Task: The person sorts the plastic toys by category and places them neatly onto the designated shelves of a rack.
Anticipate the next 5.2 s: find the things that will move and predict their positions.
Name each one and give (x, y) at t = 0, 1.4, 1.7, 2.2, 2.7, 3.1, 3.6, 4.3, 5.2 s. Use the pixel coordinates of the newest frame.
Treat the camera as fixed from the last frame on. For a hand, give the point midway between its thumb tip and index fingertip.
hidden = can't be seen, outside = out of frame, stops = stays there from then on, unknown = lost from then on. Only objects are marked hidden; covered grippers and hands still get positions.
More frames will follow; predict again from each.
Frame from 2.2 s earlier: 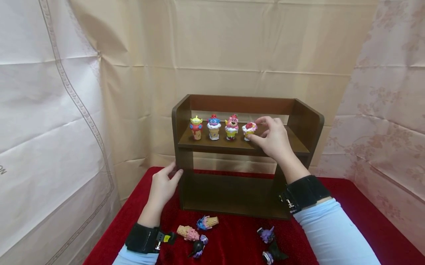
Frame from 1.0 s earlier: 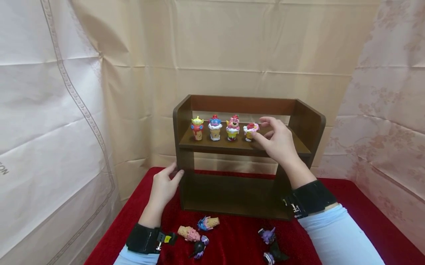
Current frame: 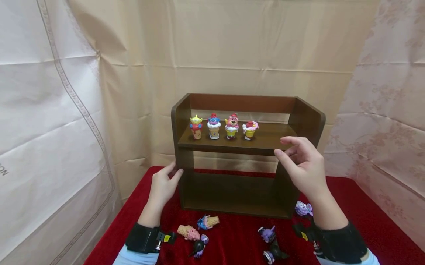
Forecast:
blue Stitch ice cream cone toy: (208, 222) (208, 222) (208, 222) (207, 221) (205, 222) (205, 222) (206, 220) (206, 217) (214, 203)
right hand: (280, 147) (217, 207) (212, 213) (208, 219) (207, 222) (207, 224) (209, 222) (210, 221) (213, 206)

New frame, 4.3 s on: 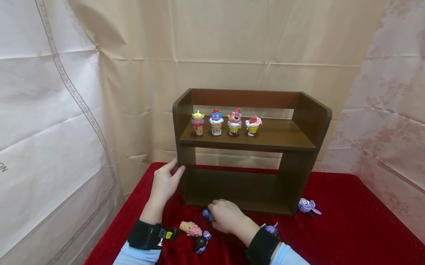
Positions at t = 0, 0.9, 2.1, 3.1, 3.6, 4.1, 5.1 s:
blue Stitch ice cream cone toy: (208, 214) (216, 200) (234, 194) (273, 173) (282, 159) (287, 132) (274, 119)
right hand: (212, 218) (215, 204) (232, 196) (273, 173) (284, 158) (291, 129) (277, 116)

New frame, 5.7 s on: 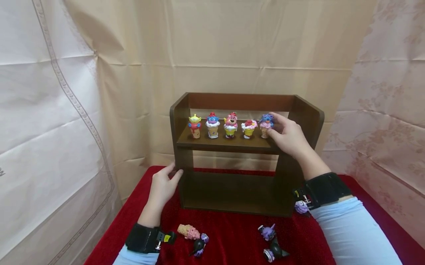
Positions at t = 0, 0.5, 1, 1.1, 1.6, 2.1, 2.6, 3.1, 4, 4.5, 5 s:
right hand: (269, 121) (270, 122) (270, 122) (270, 122) (270, 123) (278, 120) (282, 122) (276, 125) (271, 131) (240, 159) (217, 185)

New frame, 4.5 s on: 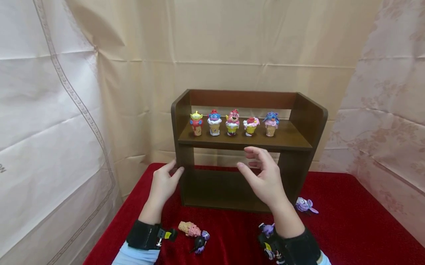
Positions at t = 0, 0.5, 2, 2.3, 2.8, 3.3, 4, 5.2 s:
pink swirl ice cream cone toy: (189, 229) (189, 229) (188, 228) (187, 228) (186, 228) (187, 226) (200, 211) (227, 218)
right hand: (242, 157) (218, 183) (189, 229) (189, 231) (188, 232) (188, 229) (198, 212) (226, 218)

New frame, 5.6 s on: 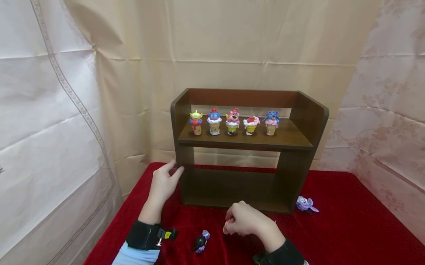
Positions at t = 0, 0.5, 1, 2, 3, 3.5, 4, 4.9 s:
pink swirl ice cream cone toy: (229, 223) (227, 224) (224, 221) (224, 209) (252, 175) (275, 163) (292, 147) (298, 121)
right hand: (226, 227) (223, 227) (222, 225) (221, 211) (252, 177) (275, 163) (295, 145) (302, 116)

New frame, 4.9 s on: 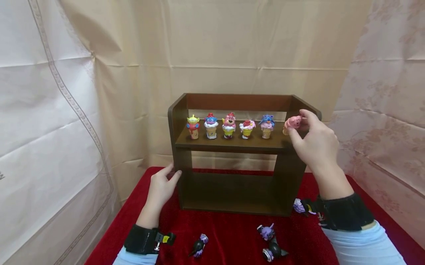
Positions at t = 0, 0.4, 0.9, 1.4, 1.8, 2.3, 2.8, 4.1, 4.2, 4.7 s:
right hand: (295, 119) (289, 122) (287, 122) (286, 124) (287, 122) (292, 124) (313, 136) (326, 182) (325, 184) (314, 198)

